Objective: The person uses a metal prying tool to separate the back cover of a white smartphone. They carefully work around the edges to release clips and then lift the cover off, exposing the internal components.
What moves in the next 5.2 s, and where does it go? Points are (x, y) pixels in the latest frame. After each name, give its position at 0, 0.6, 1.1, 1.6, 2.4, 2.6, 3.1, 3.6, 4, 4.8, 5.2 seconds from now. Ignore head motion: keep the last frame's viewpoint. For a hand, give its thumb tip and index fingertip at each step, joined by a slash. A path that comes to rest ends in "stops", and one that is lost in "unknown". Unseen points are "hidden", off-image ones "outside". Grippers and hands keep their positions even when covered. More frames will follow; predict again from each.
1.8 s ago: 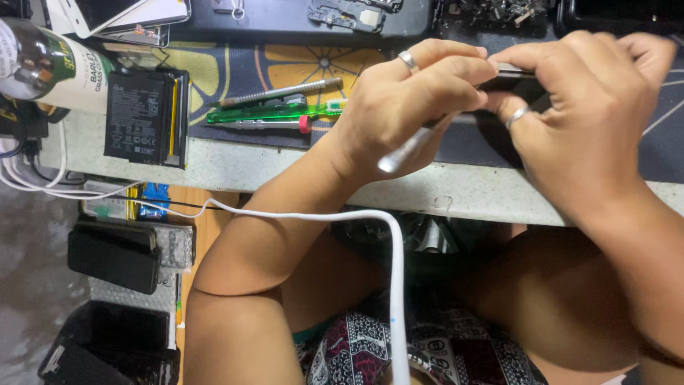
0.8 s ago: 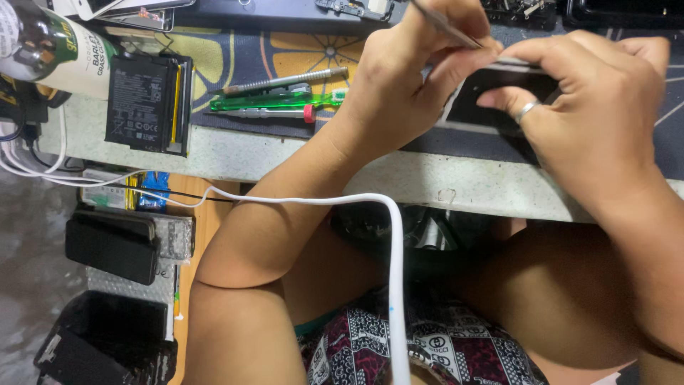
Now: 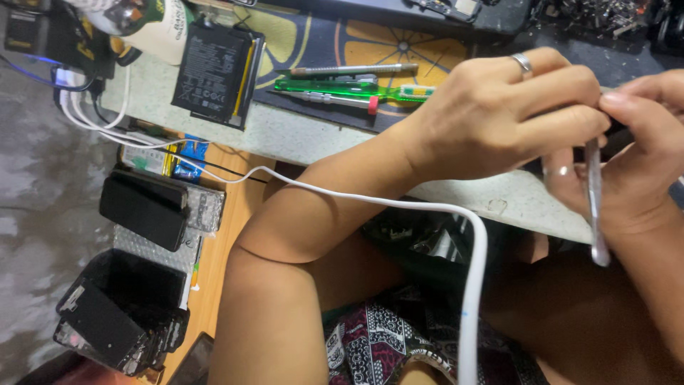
white smartphone: (611, 123) (610, 116) (602, 133) (582, 135) (578, 126) (571, 127) (556, 121) (556, 122) (559, 123) (564, 123) (564, 127)
metal prying tool: (594, 184) (590, 207) (536, 179) (536, 126) (528, 132) (480, 186) (428, 192) (463, 213) (460, 216) (458, 222) (479, 212)
left hand: (567, 132)/(592, 118) (569, 140)/(586, 128) (558, 140)/(580, 116) (576, 126)/(569, 117) (560, 127)/(559, 118) (554, 146)/(564, 125) (500, 145)/(504, 132) (497, 147)/(494, 154) (490, 151)/(479, 158) (504, 140)/(484, 150) (521, 153)/(517, 152)
right hand: (560, 130)/(622, 101) (548, 195)/(610, 150) (611, 125)/(622, 111) (611, 127)/(604, 117) (583, 113)/(582, 105) (589, 112)/(585, 107) (589, 111)/(584, 105) (589, 115)/(585, 113) (590, 111)/(586, 115) (593, 120)/(588, 120) (590, 114)/(588, 120)

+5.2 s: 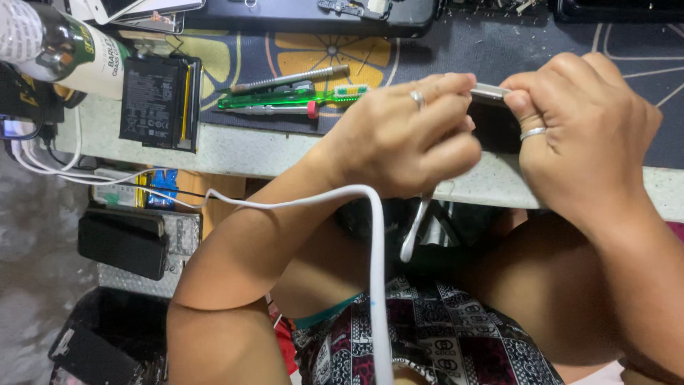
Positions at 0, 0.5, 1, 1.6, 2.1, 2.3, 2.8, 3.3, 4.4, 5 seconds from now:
white smartphone: (495, 109) (491, 110) (498, 109) (490, 105) (487, 105) (484, 104) (486, 110) (479, 107) (472, 101) (521, 96)
metal prying tool: (426, 201) (432, 194) (435, 157) (418, 113) (422, 90) (444, 38) (401, 154) (383, 169) (375, 113) (406, 254)
left hand: (453, 140)/(448, 140) (461, 146)/(458, 145) (456, 123)/(460, 119) (466, 111)/(443, 93) (469, 99)/(450, 88) (484, 74)/(453, 60) (450, 126)/(442, 109) (434, 131)/(421, 117) (432, 95)/(420, 95) (434, 180)/(420, 199)
right hand: (514, 94)/(514, 99) (509, 99)/(510, 104) (500, 97)/(507, 106) (506, 94)/(505, 100) (504, 95)/(502, 101) (504, 96)/(505, 102) (509, 97)/(504, 101) (512, 101)/(504, 100) (496, 106)/(500, 107) (523, 159)/(516, 123)

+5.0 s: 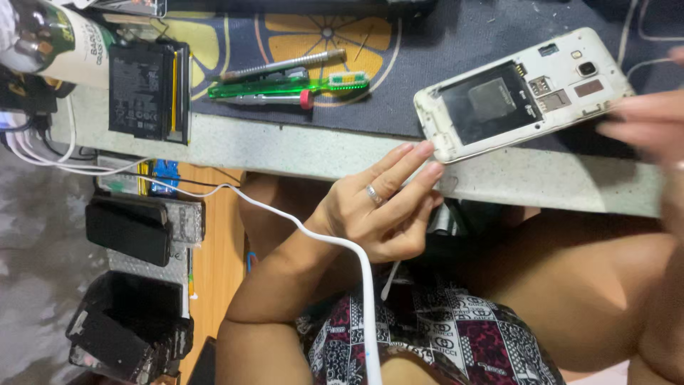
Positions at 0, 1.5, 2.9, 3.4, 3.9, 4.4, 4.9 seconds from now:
white smartphone: (524, 95) (495, 127) (493, 109) (489, 105) (493, 105) (490, 105) (503, 104)
metal prying tool: (398, 263) (382, 248) (389, 59) (369, 70) (389, 90) (392, 64) (391, 79)
left hand: (429, 185)/(413, 206) (435, 193)/(426, 182) (421, 61)/(400, 58) (421, 71)/(394, 63) (441, 80)/(416, 74) (434, 63)/(410, 57) (456, 85)/(447, 79)
right hand: (524, 163)/(517, 125) (503, 172)/(505, 120) (475, 155)/(494, 89) (478, 155)/(495, 86) (479, 154)/(500, 85) (479, 152)/(503, 85) (488, 148)/(507, 90)

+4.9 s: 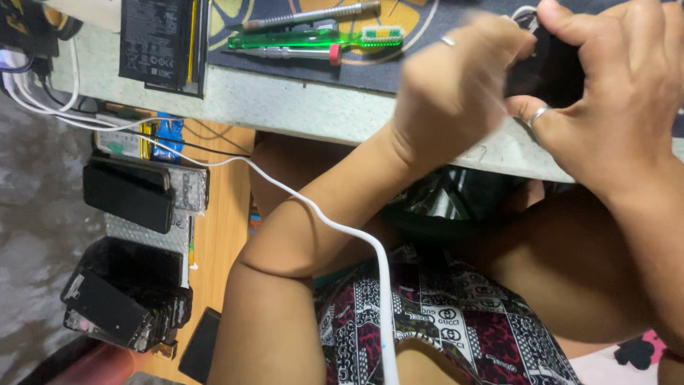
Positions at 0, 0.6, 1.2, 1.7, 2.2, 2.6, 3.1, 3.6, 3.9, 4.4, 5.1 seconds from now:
white smartphone: (554, 64) (553, 71) (554, 77) (554, 84) (560, 80) (597, 63) (609, 34) (593, 19) (588, 14) (583, 21) (582, 8)
metal prying tool: (440, 22) (439, 44) (432, 78) (449, 23) outside (516, 22) outside outside outside outside hidden
left hand: (512, 35)/(508, 24) (499, 37)/(479, 21) (512, 44)/(489, 33) (519, 34)/(495, 22) (516, 21)/outside (554, 23)/outside outside outside outside outside (508, 16)/(489, 8)
right hand: (526, 116)/(564, 46) (530, 114)/(573, 45) (531, 117)/(563, 55) (513, 107)/(548, 52) (514, 105)/(542, 46) (560, 98)/(596, 40) (565, 78)/outside (547, 71)/outside (551, 75)/outside (560, 75)/outside (547, 70)/outside

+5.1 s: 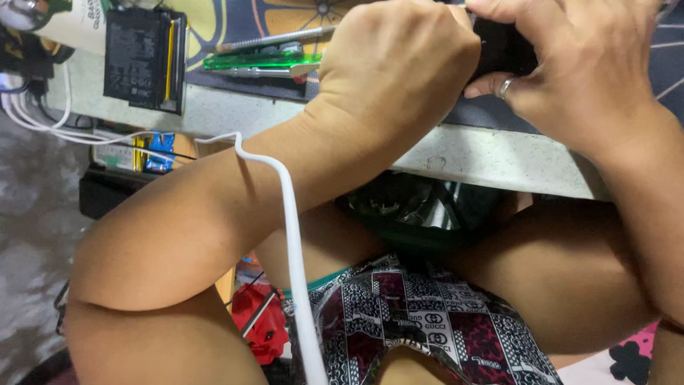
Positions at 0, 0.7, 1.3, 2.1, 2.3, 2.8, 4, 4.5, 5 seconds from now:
white smartphone: (511, 45) (504, 50) (514, 67) (513, 75) (513, 75) (511, 76) (577, 29) (568, 43) (578, 64)
metal prying tool: hidden hidden (299, 38) (305, 17) (311, 17) hidden (443, 21) (434, 49) (437, 86)
left hand: (446, 53)/(430, 46) (417, 51)/(412, 52) (416, 66)/(416, 60) (416, 64)/(412, 65) (416, 65)/(414, 65) (424, 64)/(413, 63) (437, 45)/(450, 24) (437, 63)/(444, 46) (413, 101)/(425, 89)
right hand: (492, 96)/(505, 32) (486, 102)/(508, 32) (487, 103)/(498, 44) (497, 108)/(500, 54) (492, 104)/(501, 55) (496, 106)/(504, 51) outside/(665, 18) (662, 37)/(625, 28) (660, 28)/(632, 43)

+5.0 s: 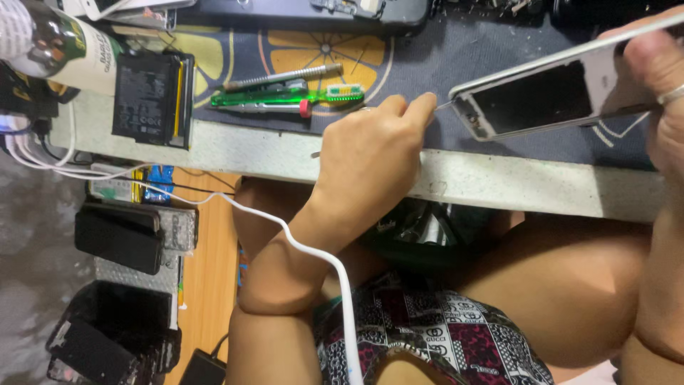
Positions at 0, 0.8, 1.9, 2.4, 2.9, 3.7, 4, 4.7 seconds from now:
white smartphone: (566, 86) (550, 70) (564, 77) (577, 75) (586, 68) (652, 47) (637, 50) (609, 65)
metal prying tool: (436, 109) (389, 68) (468, 88) (360, 30) (373, 27) hidden hidden hidden
left hand: (413, 124)/(424, 112) (380, 63)/(391, 40) (486, 73)/(520, 31) (523, 46)/(520, 46) (512, 24)/(528, 19) (551, 116)/(592, 53) (549, 116)/(577, 57) (534, 82)/(564, 25)
right hand: (640, 55)/(615, 66) (657, 42)/(616, 36) (559, 94)/(586, 53) (544, 97)/(569, 36) (607, 72)/(629, 22) (609, 23)/(617, 7) (595, 12)/(600, 7) (662, 15)/(639, 35)

